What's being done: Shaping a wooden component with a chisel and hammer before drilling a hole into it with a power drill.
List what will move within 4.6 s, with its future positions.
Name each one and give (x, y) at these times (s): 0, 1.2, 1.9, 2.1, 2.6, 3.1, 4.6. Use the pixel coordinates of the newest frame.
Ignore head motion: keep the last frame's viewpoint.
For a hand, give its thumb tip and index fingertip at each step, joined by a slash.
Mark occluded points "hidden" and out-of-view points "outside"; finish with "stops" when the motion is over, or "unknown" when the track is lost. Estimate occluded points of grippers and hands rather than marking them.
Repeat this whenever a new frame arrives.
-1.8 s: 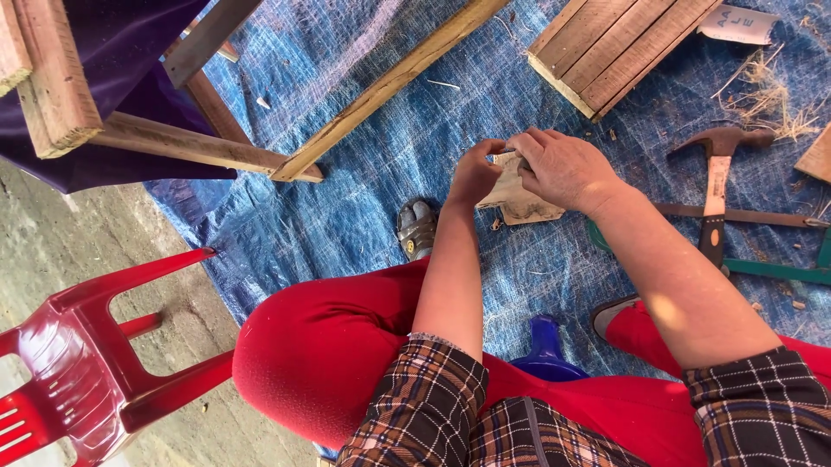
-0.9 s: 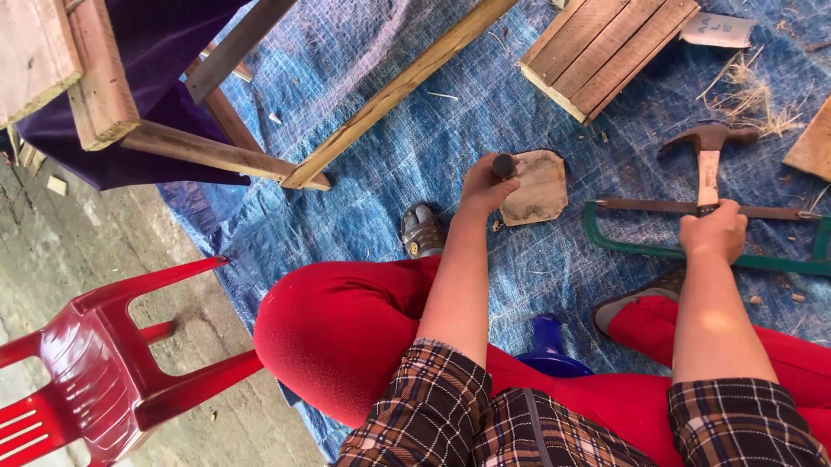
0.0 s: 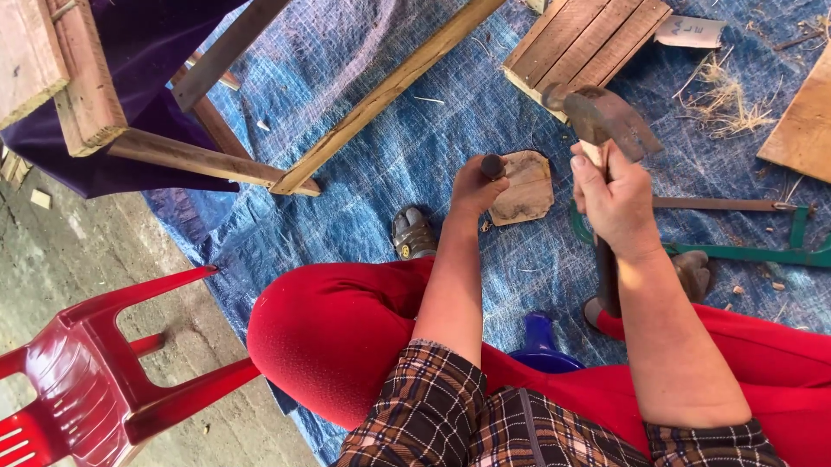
claw hammer with black grip: (600, 188) (545, 189) (560, 194) (540, 187) (537, 189) (538, 191) (550, 190)
left hand: (507, 180)/(503, 163) (512, 176)/(507, 165) (516, 177)/(510, 161) (519, 174)/(513, 159) (515, 177)/(513, 159) (515, 181)/(511, 170) (512, 184)/(508, 181)
right hand: (579, 156)/(571, 156) (536, 182)/(546, 178) (547, 186)/(555, 206) (532, 187)/(537, 194) (533, 183)/(536, 177) (536, 188)/(539, 183) (543, 192)/(548, 197)

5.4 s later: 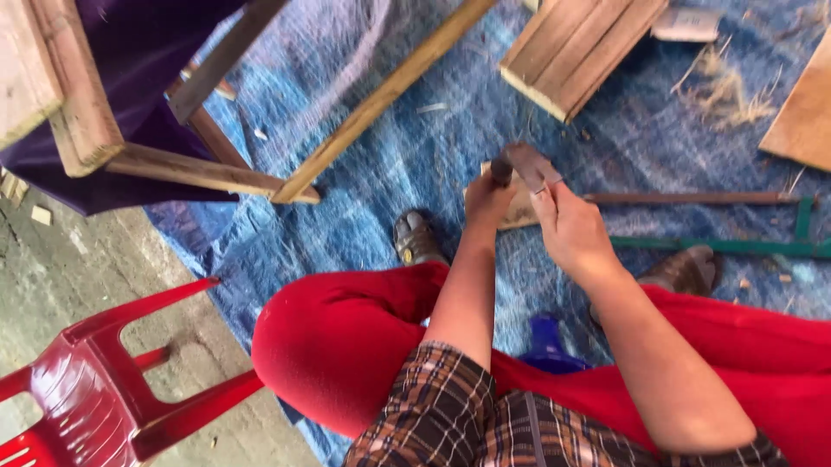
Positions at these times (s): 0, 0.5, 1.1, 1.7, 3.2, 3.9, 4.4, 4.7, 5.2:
claw hammer with black grip: (545, 197) (546, 200) (551, 204) (560, 193) (594, 184) (554, 199) (556, 202) (556, 211) (551, 201)
right hand: (544, 194)/(544, 195) (543, 193)/(544, 195) (535, 193)/(534, 181) (548, 180)/(545, 186) (576, 164)/(564, 194) (546, 192)/(550, 206) (547, 200)/(552, 203) (543, 199)/(543, 188) (545, 193)/(547, 198)

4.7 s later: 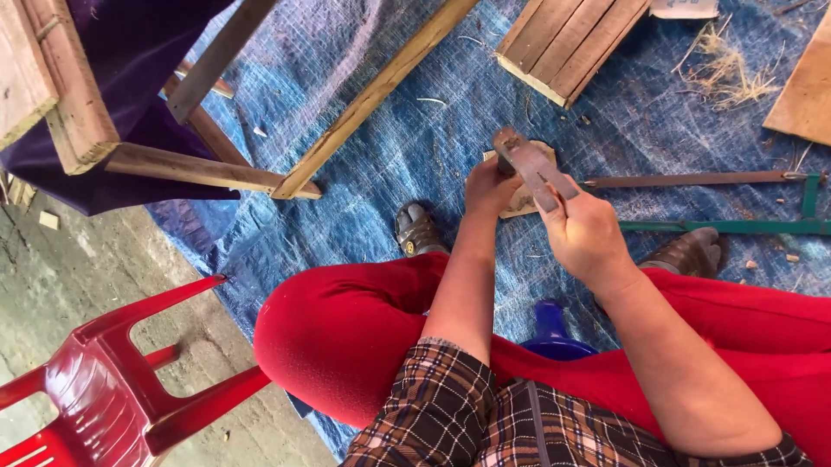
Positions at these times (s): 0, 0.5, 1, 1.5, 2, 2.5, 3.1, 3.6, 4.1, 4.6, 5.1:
claw hammer with black grip: (556, 201) (550, 191) (547, 203) (621, 240) (554, 240) (569, 235) (572, 230) (570, 230) (565, 233) (546, 237) (535, 240)
chisel with dark handle: (505, 166) (507, 161) (505, 175) (506, 172) (483, 168) (479, 167) (466, 173) (465, 173) (471, 178) (471, 185) (477, 194)
left hand: (521, 177)/(515, 171) (521, 175)/(516, 171) (520, 184)/(516, 180) (517, 187)/(511, 178) (496, 181)/(493, 183) (491, 183)/(486, 185) (485, 184)/(481, 187) (484, 183)/(481, 176) (484, 183)/(480, 191) (491, 180)/(473, 170) (488, 191)/(475, 179)
right hand: (543, 189)/(542, 178) (544, 183)/(547, 188) (539, 191)/(540, 198) (614, 173)/(611, 181) (527, 191)/(532, 200) (551, 183)/(554, 185) (564, 175)/(570, 177) (557, 173)/(558, 177) (557, 168)/(550, 181) (545, 183)/(545, 191) (542, 193)/(546, 194)

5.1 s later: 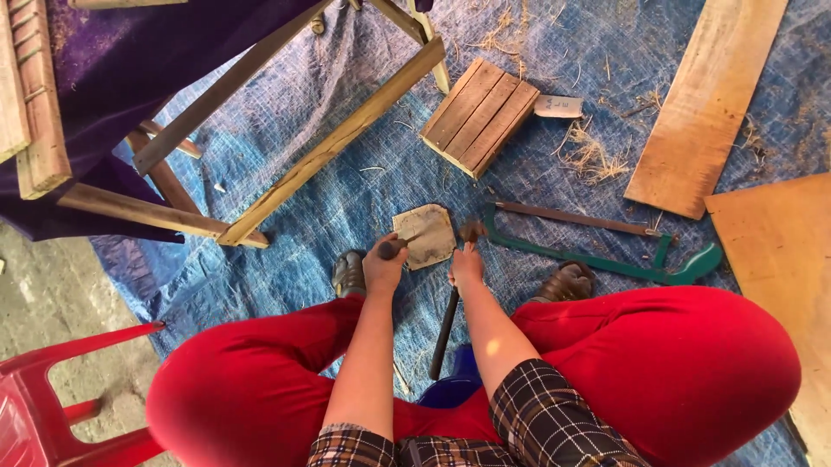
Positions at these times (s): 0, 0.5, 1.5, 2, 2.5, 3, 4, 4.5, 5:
chisel with dark handle: (395, 246) (388, 224) (391, 224) (390, 223) (368, 227) (350, 249) (344, 235) stops
left hand: (403, 245)/(394, 234) (403, 229)/(395, 221) (404, 231)/(397, 222) (405, 231)/(398, 221) (362, 224)/(361, 227) (325, 258)/(344, 257) (348, 222)/(348, 221) (314, 289)/(307, 284) (335, 298)/(330, 293)
right hand: (458, 250)/(464, 252) (467, 263)/(473, 271) (465, 264)/(482, 272) (461, 263)/(474, 280) (464, 272)/(479, 284) (469, 275)/(481, 283) (721, 263)/(744, 211) (684, 247)/(706, 188) unknown

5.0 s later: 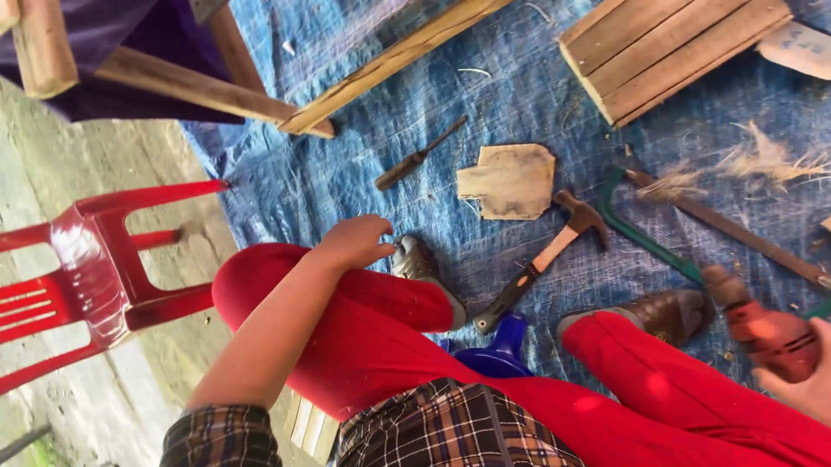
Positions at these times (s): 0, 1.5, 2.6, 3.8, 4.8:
red power drill: hidden (707, 224) (712, 240) (712, 240) (698, 239)
left hand: (394, 248)/(391, 235) (467, 210)/(480, 181) (370, 239)/(370, 208) (365, 239)/(366, 210) (370, 229)/(369, 204)

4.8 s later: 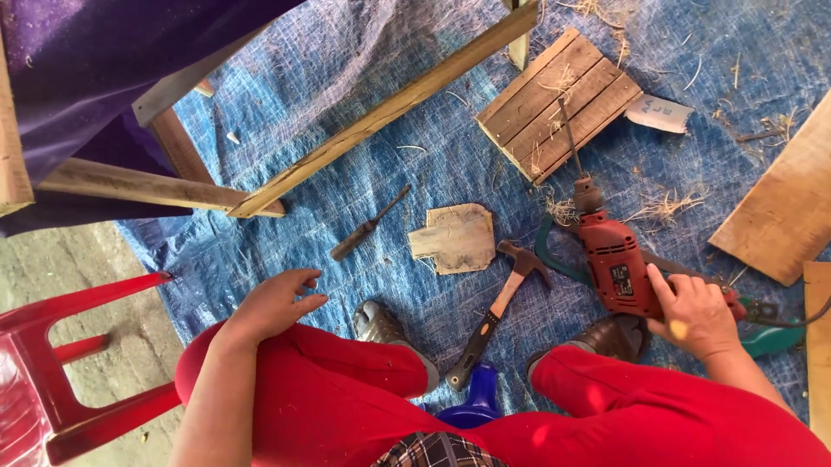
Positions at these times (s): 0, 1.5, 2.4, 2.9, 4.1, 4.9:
red power drill: (619, 266) (597, 274) (602, 272) (601, 278) outside outside
left hand: (325, 298)/(322, 274) (321, 306)/(320, 278) (323, 306)/(321, 276) (320, 306)/(318, 277) (414, 298)/(423, 258) (501, 311)/(517, 278)
right hand: (651, 319)/(652, 266) (630, 322)/(641, 290) (630, 323)/(636, 269) (638, 332)/(641, 286) outside outside

